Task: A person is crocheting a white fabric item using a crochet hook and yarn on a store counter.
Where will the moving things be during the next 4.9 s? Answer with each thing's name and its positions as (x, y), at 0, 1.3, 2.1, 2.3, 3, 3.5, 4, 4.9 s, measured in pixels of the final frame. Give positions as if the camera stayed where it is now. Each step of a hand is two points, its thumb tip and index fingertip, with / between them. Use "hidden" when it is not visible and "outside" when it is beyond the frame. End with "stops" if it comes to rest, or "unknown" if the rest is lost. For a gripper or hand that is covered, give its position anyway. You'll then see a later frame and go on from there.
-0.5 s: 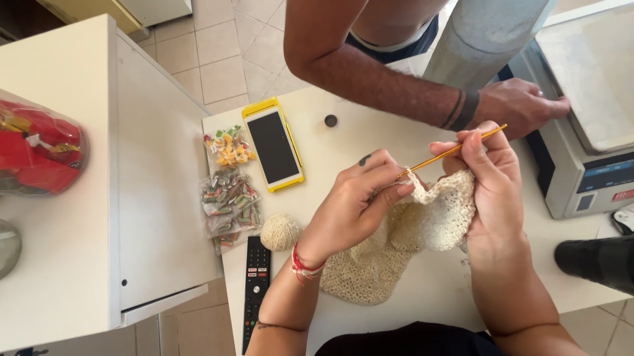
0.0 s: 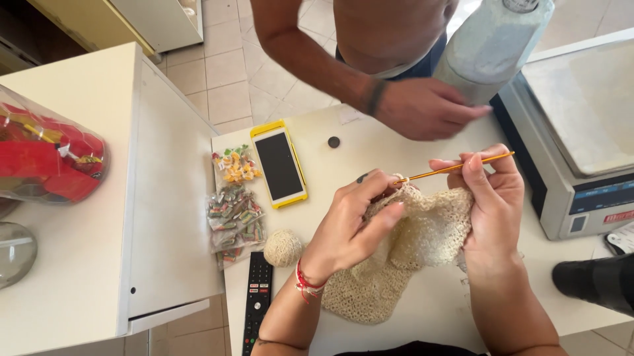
orange crochet hook: (456, 167) (454, 176) (455, 186) (448, 199) (460, 177) (438, 211) (489, 195) (459, 193)
cream crocheted fabric: (398, 247) (386, 257) (375, 251) (371, 251) (375, 248) (376, 245) (392, 258) (393, 260)
left hand: (400, 203)/(403, 196) (402, 198)/(395, 208) (379, 193)/(381, 194) (378, 192)/(380, 193) (386, 196)/(393, 192) (383, 178)/(380, 178) (416, 235)/(427, 220) (414, 221)/(411, 216)
right hand: (470, 160)/(478, 166) (452, 172)/(433, 176) (451, 181)/(469, 180) (439, 196)/(461, 198) (470, 168)/(477, 170) (446, 220)/(460, 216) (497, 186)/(504, 187) (455, 197)/(452, 197)

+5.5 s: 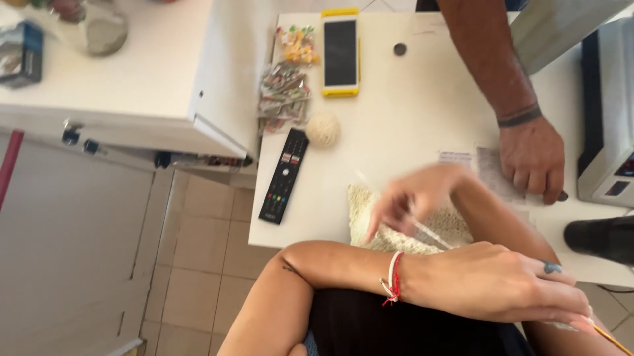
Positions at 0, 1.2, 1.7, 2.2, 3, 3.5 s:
orange crochet hook: (609, 338) (553, 305) (490, 264) (478, 225) (435, 163) (448, 155)
cream crocheted fabric: (416, 229) (413, 249) (419, 257) (421, 252) (400, 218) (404, 218)
left hand: (568, 328)/(587, 315) (494, 282)/(497, 280) (443, 258)/(446, 256) (423, 226)/(427, 228) (397, 170)/(400, 171) (413, 162)/(416, 170)

